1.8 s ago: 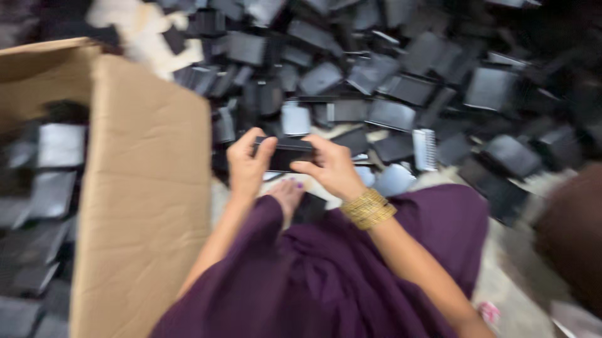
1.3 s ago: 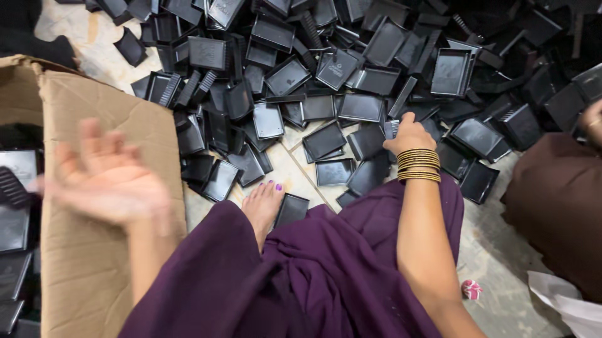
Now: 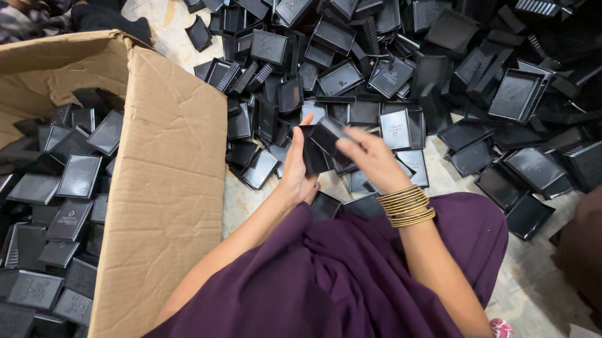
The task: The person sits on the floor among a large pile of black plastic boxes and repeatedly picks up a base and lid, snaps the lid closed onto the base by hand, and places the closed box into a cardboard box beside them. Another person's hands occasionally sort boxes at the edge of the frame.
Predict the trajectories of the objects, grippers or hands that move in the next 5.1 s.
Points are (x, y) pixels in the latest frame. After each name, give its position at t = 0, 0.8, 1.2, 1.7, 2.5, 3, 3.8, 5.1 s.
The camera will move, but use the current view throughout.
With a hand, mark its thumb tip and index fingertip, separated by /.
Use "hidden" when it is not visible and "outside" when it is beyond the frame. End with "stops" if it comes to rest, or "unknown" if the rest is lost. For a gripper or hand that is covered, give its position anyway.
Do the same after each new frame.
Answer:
black plastic box lid: (334, 141) (321, 144) (319, 144) (308, 136) hidden hidden hidden hidden
black plastic box base: hidden hidden hidden hidden hidden (422, 84) (297, 142) (300, 149)
black plastic box lid: hidden hidden hidden hidden (352, 156) (352, 156) (345, 159) (316, 136)
left hand: (294, 128)/(313, 113) (295, 130)/(309, 112) (291, 130)/(306, 111) (301, 134)/(299, 138) (112, 142)/(139, 133) (331, 129)/(321, 99) (303, 138)/(295, 131) (282, 136)/(298, 129)
right hand: (341, 144)/(339, 127) (318, 155)/(333, 119) (308, 169)/(319, 118) (325, 157)/(328, 142) (461, 74)/(531, 40) (413, 93)/(430, 85) (352, 170)/(340, 144) (344, 143)/(344, 129)

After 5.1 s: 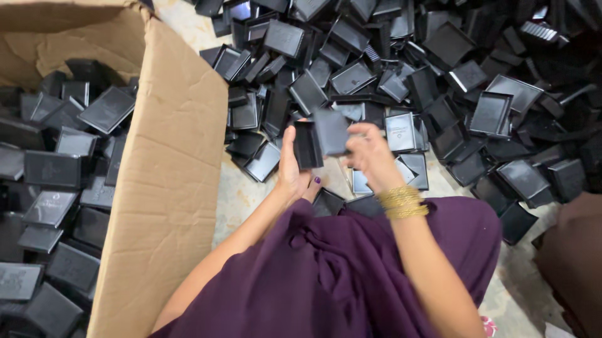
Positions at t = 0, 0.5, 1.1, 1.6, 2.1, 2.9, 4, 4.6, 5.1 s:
black plastic box base: (307, 145) (311, 144) (321, 143) (312, 155) hidden hidden hidden hidden hidden
black plastic box lid: (331, 131) (325, 139) (331, 138) (323, 149) (103, 175) stops
black plastic box base: hidden hidden hidden hidden hidden (305, 146) (316, 158) (326, 172) (321, 165)
black plastic box lid: hidden hidden hidden hidden (336, 168) (321, 140) (323, 156) (330, 169) (323, 162)
left hand: (290, 130)/(306, 124) (295, 129)/(310, 114) (301, 127)/(314, 121) (305, 138)/(296, 145) (273, 107)/(284, 104) (293, 124)/(313, 124) (306, 139)/(321, 130) (326, 151)/(321, 165) (317, 144)/(313, 157)
right hand: (351, 142)/(351, 129) (323, 160)/(334, 129) (321, 166)/(334, 131) (327, 165)/(330, 145) (350, 161)/(351, 157) (320, 164)/(331, 150) (314, 174)/(330, 136) (333, 185)/(339, 169) (324, 181)/(321, 174)

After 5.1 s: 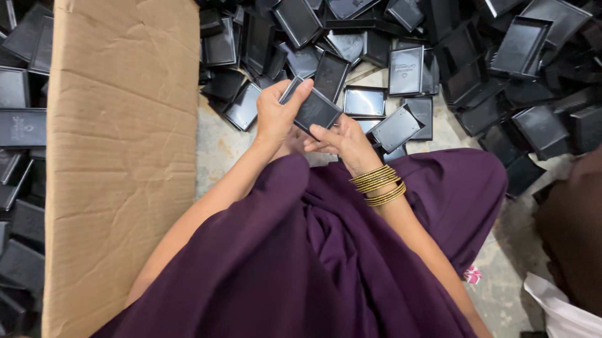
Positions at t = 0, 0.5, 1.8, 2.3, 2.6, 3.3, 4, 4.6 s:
black plastic box lid: (314, 106) hidden (15, 113) (15, 113) (15, 113) (15, 113) (15, 113) hidden
black plastic box base: hidden hidden (304, 81) (310, 95) (310, 95) (319, 100) hidden hidden
black plastic box lid: (330, 76) (330, 76) (343, 76) (322, 94) (322, 93) (324, 93) hidden hidden
left hand: (307, 84)/(303, 100) (304, 138)/(304, 126) (275, 65)/(302, 56) (306, 77)/(314, 58) (306, 78)/(314, 59) (306, 82)/(306, 84) (303, 134)/(296, 124) (290, 53)/(304, 45)
right hand: (315, 129)/(312, 120) (344, 118)/(354, 108) (338, 94)/(358, 66) (316, 112)/(333, 69) (316, 110)/(336, 67) (321, 112)/(328, 95) (336, 87)/(343, 69) (366, 82)/(388, 60)

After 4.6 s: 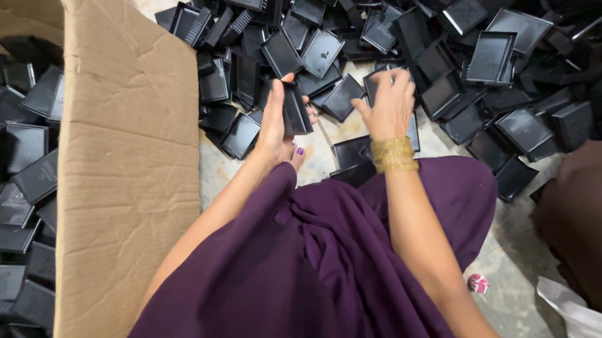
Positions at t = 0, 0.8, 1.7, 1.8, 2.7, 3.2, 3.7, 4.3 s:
black plastic box base: (295, 110) (291, 118) (291, 115) (293, 117) (294, 124) hidden hidden hidden
black plastic box lid: (380, 86) (305, 115) (303, 112) (303, 114) (297, 117) hidden hidden hidden
black plastic box base: hidden hidden hidden hidden hidden hidden (369, 57) (294, 113)
left hand: (277, 85)/(290, 76) (276, 97)/(293, 83) (276, 94)/(289, 78) (279, 95)/(293, 79) (290, 103)/(269, 120) (42, 98)/(66, 63) (298, 101)/(305, 102) (281, 95)/(296, 81)
right hand: (352, 103)/(370, 81) (302, 129)/(316, 100) (300, 130)/(314, 97) (298, 130)/(312, 97) (304, 137)/(308, 116) (352, 55)/(365, 33) (368, 84)/(386, 61) (296, 136)/(313, 110)

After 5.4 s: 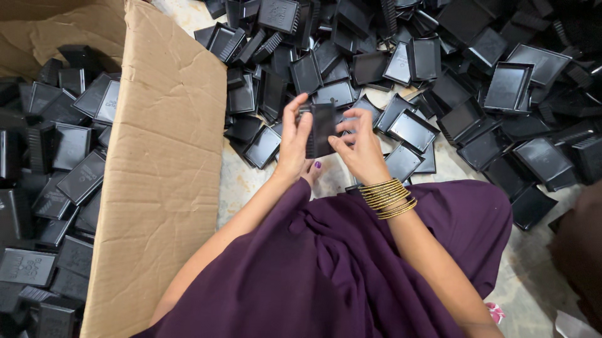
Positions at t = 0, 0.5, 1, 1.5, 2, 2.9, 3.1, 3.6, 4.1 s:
black plastic box base: (313, 131) (311, 132) (312, 136) (310, 138) (76, 87) hidden hidden hidden hidden
black plastic box lid: (324, 128) (333, 124) (320, 133) (313, 133) (72, 79) (76, 129) stops
black plastic box base: hidden hidden hidden hidden hidden hidden (349, 88) (327, 121) (327, 124)
black plastic box lid: hidden hidden hidden hidden hidden (387, 114) (378, 123) (373, 110) (338, 120)
left hand: (306, 114)/(305, 95) (298, 115)/(314, 102) (302, 117)/(318, 99) (309, 117)/(296, 134) (66, 123)/(101, 78) (362, 122)/(362, 85) (358, 114)/(363, 78) (321, 108)/(322, 92) (326, 115)/(327, 96)
right hand: (329, 139)/(344, 115) (328, 138)/(342, 109) (312, 153)/(329, 107) (321, 154)/(324, 137) (302, 73)/(311, 37) (406, 120)/(412, 108) (371, 154)/(390, 129) (356, 128)/(386, 114) (337, 144)/(351, 103)

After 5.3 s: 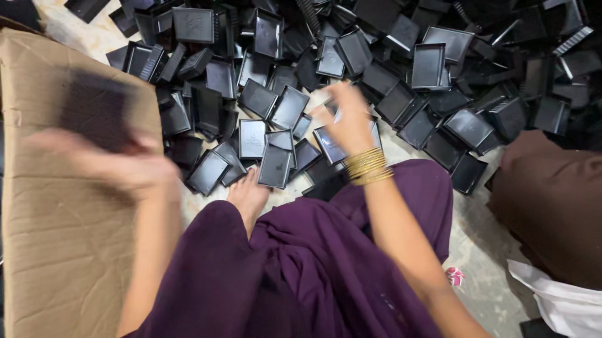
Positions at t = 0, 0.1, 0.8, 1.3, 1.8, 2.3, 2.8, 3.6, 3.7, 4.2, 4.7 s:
black plastic box base: (96, 111) (7, 150) hidden hidden hidden hidden hidden hidden hidden hidden hidden
black plastic box lid: (98, 103) (7, 145) hidden hidden hidden hidden hidden hidden hidden hidden hidden
black plastic box base: hidden hidden (259, 111) (263, 134) (274, 132) (270, 129) (264, 138) hidden hidden hidden hidden
black plastic box lid: hidden hidden (346, 117) (337, 116) (291, 110) (279, 125) (266, 130) hidden hidden hidden hidden
black plastic box base: hidden hidden hidden hidden hidden hidden hidden (338, 104) (314, 85) (226, 132) (235, 136)
black plastic box lid: hidden hidden hidden hidden hidden hidden hidden hidden hidden (273, 146) (314, 122)
left hand: (265, 186)/(260, 171) (267, 188)/(262, 173) (234, 93)/(264, 96) (238, 118)/(254, 109) (260, 122)/(261, 107) (262, 124)/(260, 106) (252, 115)/(239, 135) (133, 101)/(148, 82) (252, 105)/(229, 69) (193, 120)/(210, 103) (205, 120)/(227, 106)
right hand: (314, 111)/(328, 91) (358, 104)/(381, 87) (346, 127)/(353, 106) (342, 118)/(359, 102) (299, 137)/(304, 104) (278, 159)/(282, 116) (282, 148)/(287, 134) (332, 98)/(344, 91) (313, 108)/(317, 103) (274, 177)/(268, 155) (330, 134)/(331, 111)

